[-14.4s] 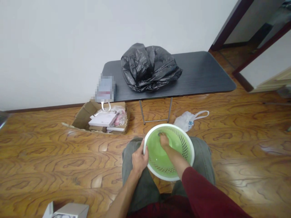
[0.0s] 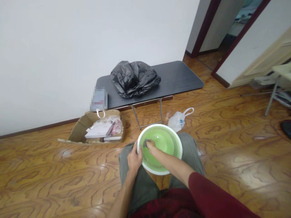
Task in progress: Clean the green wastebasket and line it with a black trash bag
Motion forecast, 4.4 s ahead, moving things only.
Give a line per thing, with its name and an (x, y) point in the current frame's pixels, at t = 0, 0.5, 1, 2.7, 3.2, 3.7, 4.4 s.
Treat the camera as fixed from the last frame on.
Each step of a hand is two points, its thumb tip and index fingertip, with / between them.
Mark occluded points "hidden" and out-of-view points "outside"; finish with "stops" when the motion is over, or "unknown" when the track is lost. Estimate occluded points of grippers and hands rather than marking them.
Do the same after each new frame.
small gray cleaning cloth: hidden (153, 135) (151, 156) (154, 128) (175, 135) (168, 149) (155, 173)

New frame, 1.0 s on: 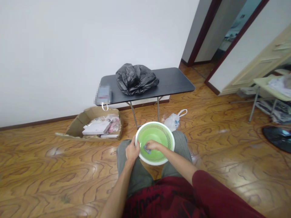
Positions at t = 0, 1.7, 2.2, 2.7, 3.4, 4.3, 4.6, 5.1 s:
small gray cleaning cloth: (147, 149) (151, 123) (169, 130) (162, 141) (150, 162) (150, 166) (146, 163) (153, 165)
right hand: (147, 149)/(145, 149) (154, 125)/(149, 123) (170, 130)/(165, 129) unknown

